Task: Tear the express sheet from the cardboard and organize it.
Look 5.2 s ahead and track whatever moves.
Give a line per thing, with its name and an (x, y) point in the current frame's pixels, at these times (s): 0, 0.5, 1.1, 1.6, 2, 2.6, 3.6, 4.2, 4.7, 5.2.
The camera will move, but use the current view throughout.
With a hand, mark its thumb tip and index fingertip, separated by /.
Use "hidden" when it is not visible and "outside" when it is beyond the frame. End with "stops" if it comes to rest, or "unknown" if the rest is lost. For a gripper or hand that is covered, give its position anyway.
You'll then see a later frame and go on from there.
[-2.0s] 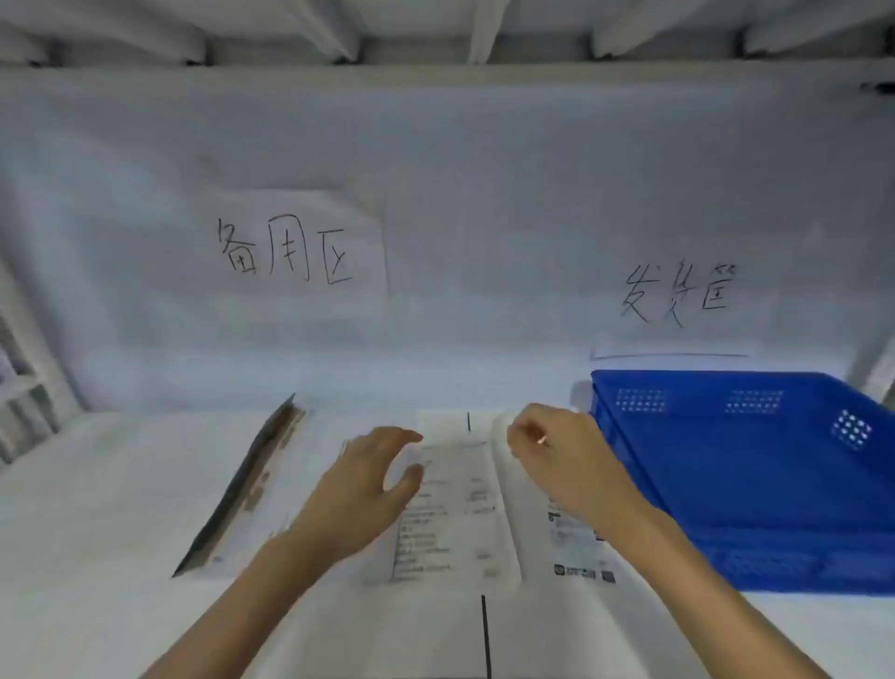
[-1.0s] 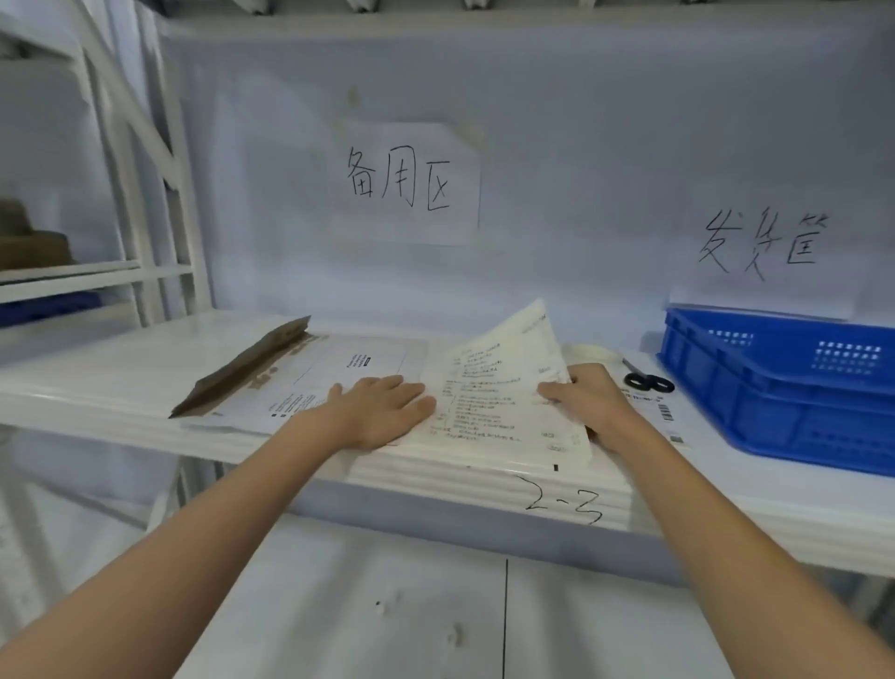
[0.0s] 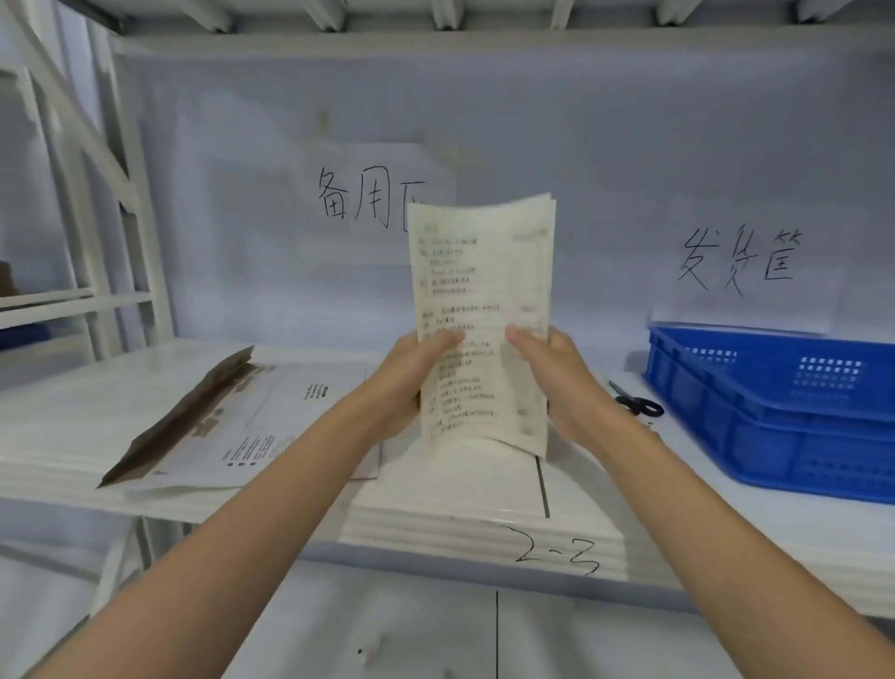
handwritten paper sheets: (482, 325) (497, 320) (583, 332) (526, 333) (483, 371) (429, 383) (517, 364) (517, 361) (517, 343) (498, 336)
white express envelope: (266, 424) (266, 424) (379, 417) (417, 463) (403, 478) (396, 490) (418, 481) (412, 484) stops
left hand: (465, 336)/(472, 330) (428, 331)/(467, 356) (404, 365)/(411, 405) (435, 418)/(419, 408) (430, 436)/(433, 406) (419, 454)/(425, 407) (445, 394)/(441, 390) (433, 385)/(427, 386) (423, 367)/(419, 385) (420, 355)/(419, 386)
right hand: (505, 324)/(492, 317) (530, 339)/(512, 334) (602, 356)/(597, 342) (547, 355)/(535, 343) (505, 391)/(498, 381) (459, 402)/(443, 387) (535, 380)/(522, 361) (534, 381)/(520, 363) (540, 358)/(528, 342) (525, 350)/(512, 334)

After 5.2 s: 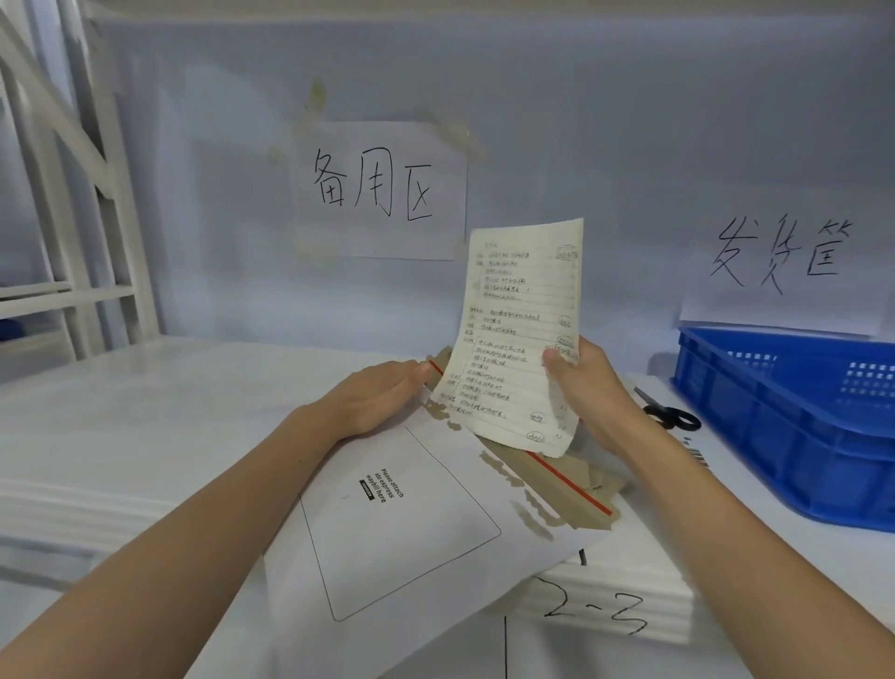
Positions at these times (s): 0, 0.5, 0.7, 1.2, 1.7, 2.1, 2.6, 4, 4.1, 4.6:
handwritten paper sheets: (517, 340) (493, 398) (518, 418) (532, 427) (508, 445) (478, 452) (446, 466) hidden hidden hidden
white express envelope: (417, 507) (419, 508) (420, 508) (417, 507) (390, 502) (340, 515) (329, 522) (363, 522) (375, 512) (422, 490)
left hand: (427, 360)/(425, 393) (426, 361)/(430, 388) (428, 363)/(417, 400) (431, 365)/(423, 401) (433, 379)/(436, 388) (377, 400)/(362, 369) (363, 394)/(356, 375) (306, 385)/(293, 365) (317, 397)/(300, 365) (361, 364)/(318, 324)
right hand: (546, 355)/(531, 336) (514, 398)/(504, 397) (542, 419)/(526, 419) (525, 384)/(514, 381) (481, 415)/(474, 411) (465, 428)/(446, 427) (445, 424)/(435, 430) (455, 445)/(449, 439) (465, 440)/(456, 432) (506, 429)/(481, 415)

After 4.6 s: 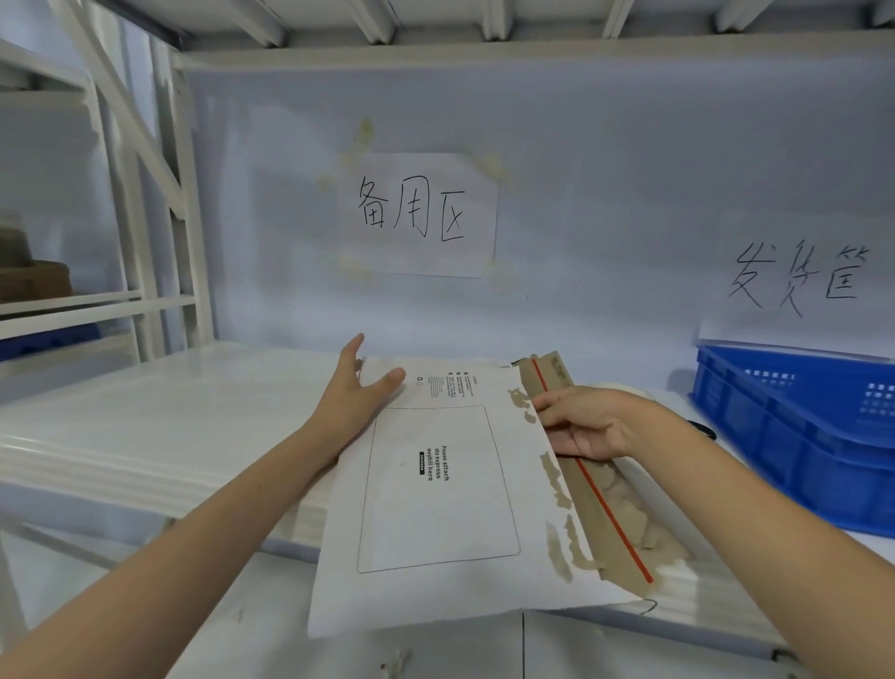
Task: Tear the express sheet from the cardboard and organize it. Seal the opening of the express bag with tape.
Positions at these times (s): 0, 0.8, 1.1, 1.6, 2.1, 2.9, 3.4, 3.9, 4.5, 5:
white express envelope: (454, 483) (454, 497) (462, 481) (474, 476) (496, 486) (519, 494) (499, 489) stops
white tape roll: (622, 391) (622, 391) (622, 391) (622, 391) (622, 391) (590, 351) (490, 373) (478, 388) stops
left hand: (403, 369)/(364, 333) (499, 451)/(487, 409) (493, 434)/(462, 409) (492, 417)/(423, 447) (503, 456)/(497, 426) (499, 435)/(506, 431) (451, 391)/(455, 400) (455, 387)/(463, 384) (468, 374)/(472, 388) (461, 381)/(463, 390)
right hand: (530, 431)/(508, 419) (599, 409)/(599, 431) (578, 406)/(567, 431) (599, 442)/(567, 440) (586, 434)/(579, 449) (600, 361)/(599, 361) (505, 387)/(504, 392) (497, 387)/(495, 392) (482, 386)/(483, 384) (480, 395)/(482, 392)

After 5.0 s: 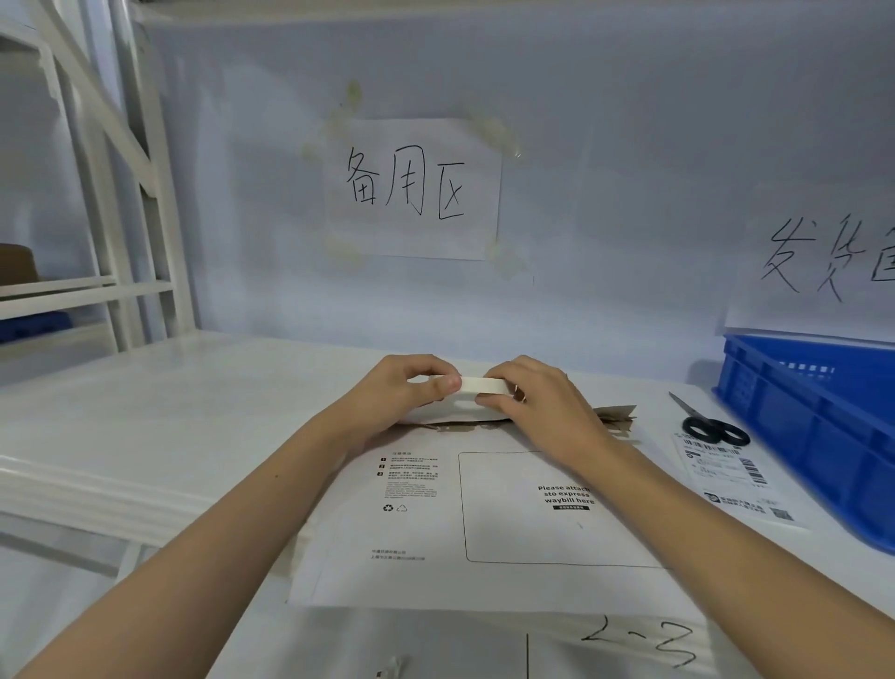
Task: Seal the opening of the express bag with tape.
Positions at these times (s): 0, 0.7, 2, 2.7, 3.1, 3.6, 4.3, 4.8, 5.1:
white tape roll: (475, 391) (466, 359) (477, 356) (458, 370) (462, 373) (465, 372) (466, 378) stops
left hand: (458, 378)/(461, 388) (442, 359)/(442, 309) (440, 334)/(462, 366) (451, 343)/(457, 369) (458, 346)/(455, 383) (442, 352)/(445, 375) (461, 363)/(470, 390) (446, 378)/(482, 375) (436, 392)/(472, 385)
right hand: (480, 394)/(483, 390) (493, 372)/(488, 346) (506, 351)/(503, 350) (479, 364)/(474, 347) (490, 361)/(493, 360) (484, 364)/(483, 365) (479, 364)/(489, 365) (485, 356)/(489, 360) (493, 364)/(492, 362)

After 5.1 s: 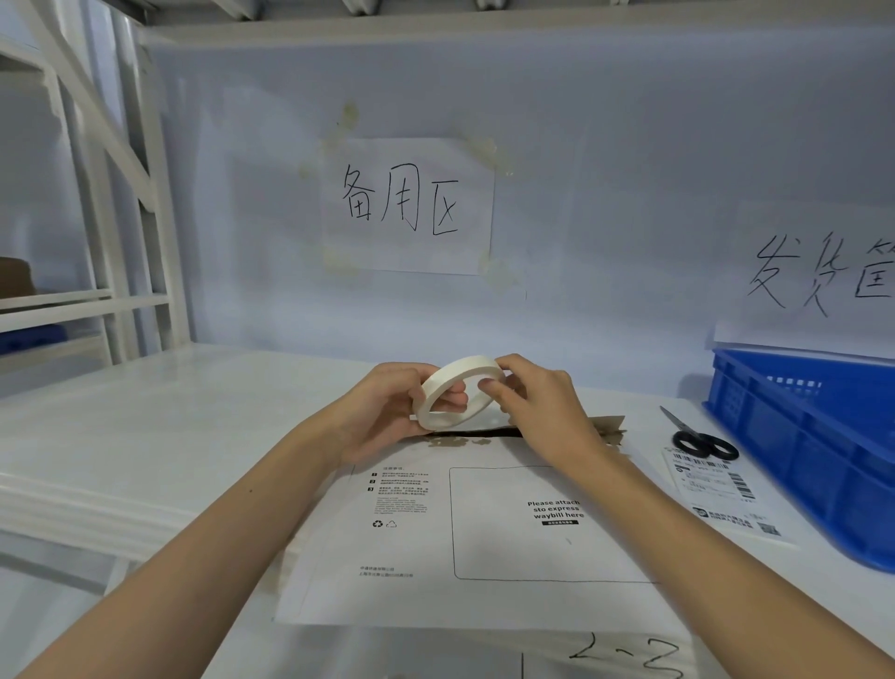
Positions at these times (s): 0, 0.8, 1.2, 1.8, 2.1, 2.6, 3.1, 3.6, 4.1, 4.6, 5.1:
white tape roll: (459, 393) (460, 405) (461, 405) (457, 412) (444, 416) (457, 378) (452, 365) (464, 395) (468, 382) (454, 395) (460, 400)
left hand: (427, 406)/(463, 400) (433, 409)/(448, 421) (436, 400)/(458, 410) (446, 394)/(450, 415) (446, 363)/(439, 399) (430, 334)/(421, 360) (430, 349)/(457, 358) (445, 378)/(478, 383) (441, 380)/(463, 398) (428, 399)/(431, 404) (433, 417)/(436, 412)
right hand: (484, 378)/(483, 376) (471, 380)/(480, 380) (472, 379)/(471, 368) (464, 387)/(465, 377) (456, 384)/(459, 387) (457, 357)/(456, 352) (441, 392)/(432, 380) (490, 373)/(464, 325) (499, 359)/(474, 331) (469, 383)/(491, 399) (475, 387)/(485, 402)

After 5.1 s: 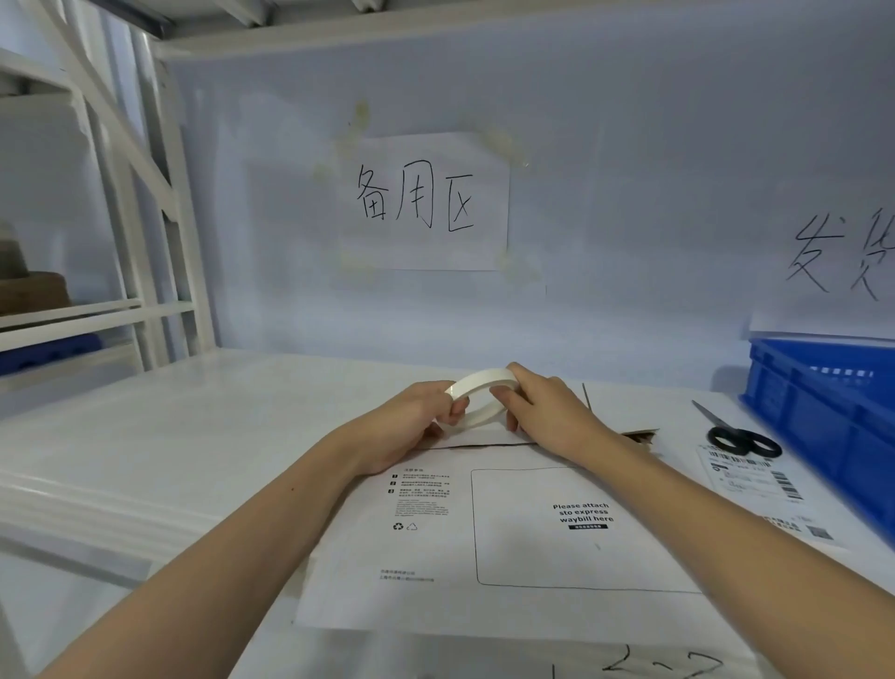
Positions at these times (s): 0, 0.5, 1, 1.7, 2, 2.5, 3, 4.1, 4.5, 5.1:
white tape roll: (480, 399) (485, 401) (482, 402) (479, 401) (478, 401) (492, 391) (495, 392) (495, 416) (498, 405) (494, 404)
left hand: (452, 417)/(455, 412) (466, 411)/(483, 419) (455, 414)/(464, 417) (450, 402)/(470, 406) (445, 407)/(464, 407) (461, 384)/(465, 369) (460, 379)/(463, 376) (445, 376)/(450, 394) (443, 369)/(451, 379) (446, 375)/(440, 363)
right hand: (495, 385)/(507, 401) (503, 383)/(504, 401) (500, 384)/(511, 402) (504, 381)/(519, 402) (505, 382)/(517, 398) (512, 370)/(523, 401) (515, 366)/(524, 401) (495, 400)/(519, 424) (509, 398)/(525, 419) (507, 398)/(522, 418)

